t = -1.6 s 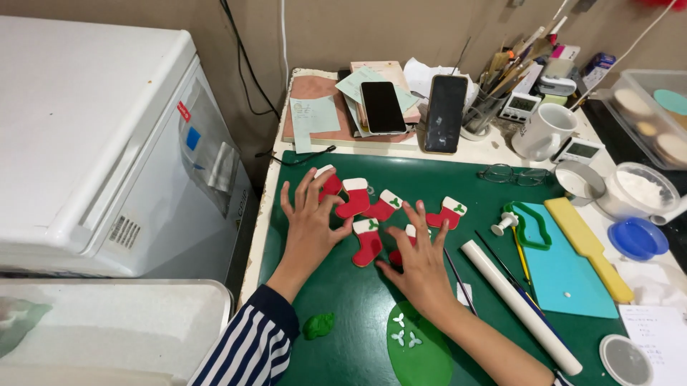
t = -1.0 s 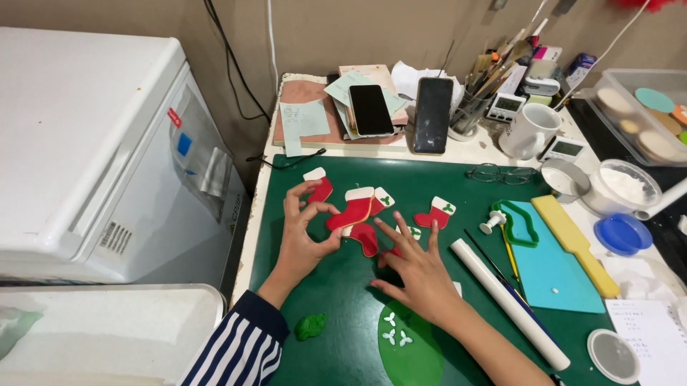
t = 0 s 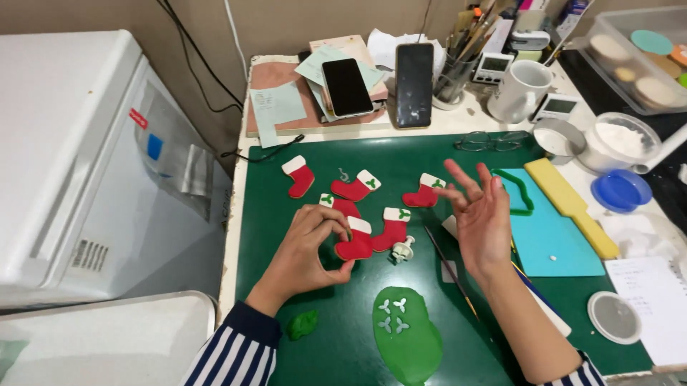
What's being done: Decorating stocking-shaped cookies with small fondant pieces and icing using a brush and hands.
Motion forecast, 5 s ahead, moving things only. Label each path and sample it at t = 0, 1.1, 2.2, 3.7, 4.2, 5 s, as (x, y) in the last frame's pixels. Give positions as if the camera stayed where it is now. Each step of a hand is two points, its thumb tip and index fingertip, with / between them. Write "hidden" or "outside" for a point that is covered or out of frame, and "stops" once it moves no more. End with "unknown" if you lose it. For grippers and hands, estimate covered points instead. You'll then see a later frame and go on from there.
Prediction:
red stocking cookie with plain white cuff: (355, 241) (356, 266) (355, 253) (370, 244) stops
left hand: (349, 264)/(344, 244) (341, 286)/(335, 272) (336, 272)/(335, 252) (339, 253)/(365, 255) (344, 262)/(355, 252) (345, 256)/(356, 240)
right hand: (499, 182)/(477, 168) (421, 218)/(400, 209) (377, 257)/(378, 241) (393, 241)/(388, 228) (397, 248)/(393, 233) (392, 261)/(382, 222)

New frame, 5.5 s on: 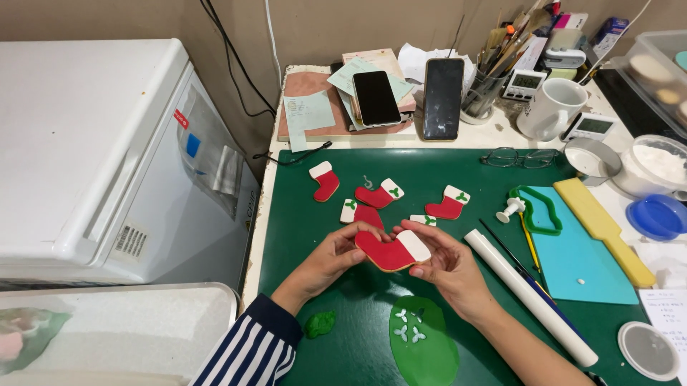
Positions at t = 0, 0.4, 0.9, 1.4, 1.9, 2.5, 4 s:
red stocking cookie with plain white cuff: (392, 252) (392, 249) (394, 247) (395, 249) (396, 250) (398, 250) (372, 270)
left hand: (367, 252)/(382, 239) (365, 247)/(385, 235) (369, 241)/(382, 234) (376, 247)/(384, 237) (380, 250)/(386, 232) (381, 253)/(386, 233) (353, 224)/(373, 206)
right hand: (409, 269)/(404, 225) (413, 267)/(405, 224) (412, 263)/(412, 220) (411, 263)/(411, 221) (405, 263)/(408, 221) (408, 261)/(411, 219) (377, 288)/(384, 249)

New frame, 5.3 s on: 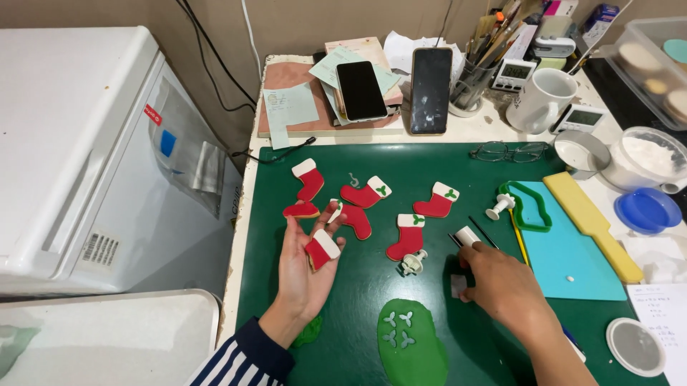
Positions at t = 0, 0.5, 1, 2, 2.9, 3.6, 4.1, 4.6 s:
red stocking cookie with plain white cuff: (321, 250) (326, 261) (344, 274) (356, 287) (358, 290) (362, 299) stops
toe piece of red stocking cookie: (302, 210) (303, 221) (319, 232) (335, 250) (338, 253) (373, 261) (372, 262) (375, 267)
small square metal scraper blade: (458, 285) (457, 282) (420, 254) (361, 321) (361, 320) (390, 293) (390, 298) (391, 302)
thin paintbrush with dark handle: (454, 241) (453, 240) (461, 249) (482, 273) stops
left hand: (290, 215)/(312, 207) (293, 225)/(309, 217) (306, 239)/(335, 222) (320, 252)/(342, 237) (325, 251)/(350, 238) (358, 259)/(380, 244) (357, 259)/(379, 246) (362, 265)/(385, 250)
right hand: (466, 298)/(463, 269) (467, 292)/(464, 278) (424, 261)/(413, 249) (369, 332)/(374, 330) (370, 325)/(376, 328) (397, 309)/(404, 306) (398, 314)/(404, 309) (397, 317)/(405, 314)

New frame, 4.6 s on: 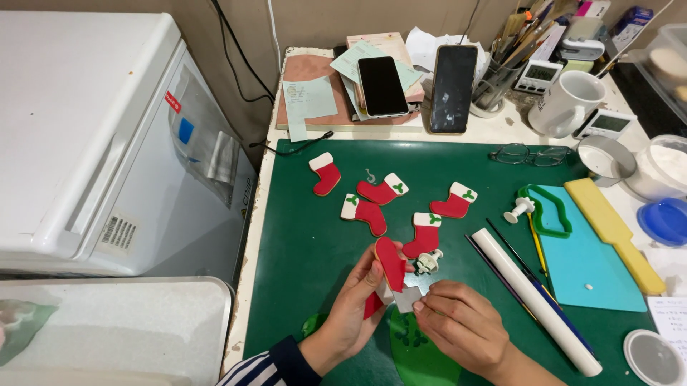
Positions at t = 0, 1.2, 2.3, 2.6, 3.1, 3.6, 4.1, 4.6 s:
toe piece of red stocking cookie: (390, 264) (400, 276) (410, 286) (412, 288) (414, 290) (413, 287) (411, 282) (414, 286)
small square metal scraper blade: (407, 299) (413, 303) (417, 309) (420, 310) (423, 310) (439, 291) (429, 299) (427, 305)
left hand: (377, 261)/(399, 247) (388, 278)/(410, 261) (399, 291)/(418, 273) (400, 293)/(420, 275) (402, 295)/(422, 277) (405, 291)/(421, 273) (403, 287)/(415, 269) (410, 296)/(418, 272)
right hand: (411, 315)/(419, 312) (415, 315)/(423, 312) (418, 320)/(427, 310) (421, 319)/(429, 311) (424, 318)/(431, 309) (435, 298)/(444, 294) (423, 314)/(428, 303) (424, 316)/(432, 308)

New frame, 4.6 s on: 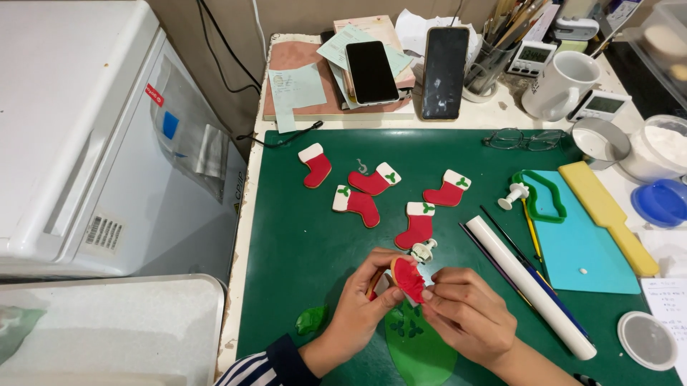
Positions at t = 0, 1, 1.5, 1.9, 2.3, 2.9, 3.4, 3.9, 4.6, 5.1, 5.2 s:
red stocking cookie with plain white cuff: (377, 284) (380, 289) (380, 290) (374, 286) (374, 288) (382, 291) (391, 291) (402, 306) (435, 319) stops
toe piece of red stocking cookie: (407, 279) (413, 281) (413, 281) (411, 282) (414, 285) (416, 284) (403, 264) (430, 270) (466, 291) (470, 297) (469, 297)
small square metal scraper blade: (421, 297) (432, 291) (431, 293) (430, 295) (431, 295) (435, 289) (485, 255) (520, 308) (511, 319) stops
red fondant scrap: hidden hidden hidden hidden hidden (430, 284) (475, 250) (513, 306) (506, 319) (502, 309) (503, 311)
left hand: (402, 290)/(410, 264) (409, 293)/(418, 266) (406, 294)/(414, 267) (410, 288)/(410, 262) (412, 293)/(411, 265) (414, 297)/(419, 267) (395, 270)/(406, 251) (419, 269)/(438, 250) (461, 286)/(480, 277) (462, 290)/(483, 283) (463, 290)/(482, 284)
right hand: (418, 308)/(425, 300) (427, 298)/(436, 294) (425, 301)/(434, 295) (422, 306)/(429, 301) (423, 308)/(431, 301) (429, 296)/(439, 295) (482, 261)/(496, 260) (533, 322)/(522, 307) (528, 326)/(521, 322) stops

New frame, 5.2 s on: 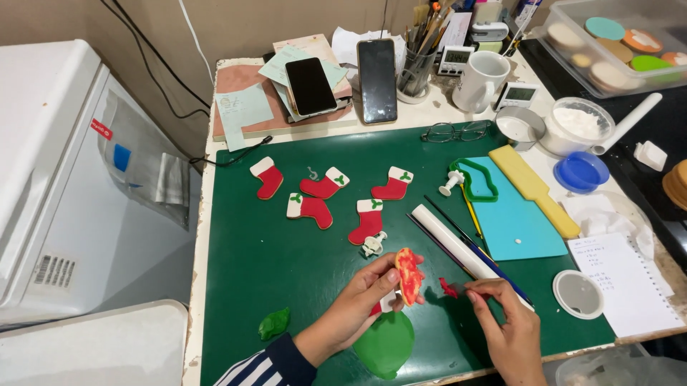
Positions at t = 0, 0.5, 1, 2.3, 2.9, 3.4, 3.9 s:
red stocking cookie with plain white cuff: (382, 305) (383, 309) (388, 302) (390, 298) (392, 304) (369, 286) (377, 291)
toe piece of red stocking cookie: (409, 277) (413, 284) (416, 288) (428, 294) (431, 303) (369, 244) (368, 247)
small square metal scraper blade: (457, 289) (457, 300) (427, 321) (438, 315) (446, 306) (416, 311) (392, 337)
left hand: (400, 270)/(421, 263) (403, 281)/(421, 270) (408, 291)/(416, 283) (422, 308)/(432, 287) (428, 315)/(442, 292) (361, 246)/(382, 235) (357, 245)/(388, 237)
right hand: (472, 296)/(470, 292) (470, 307)/(474, 292) (434, 339)/(434, 322) (441, 326)/(446, 317) (448, 314)/(452, 309) (424, 317)/(424, 314) (403, 333)/(399, 339)

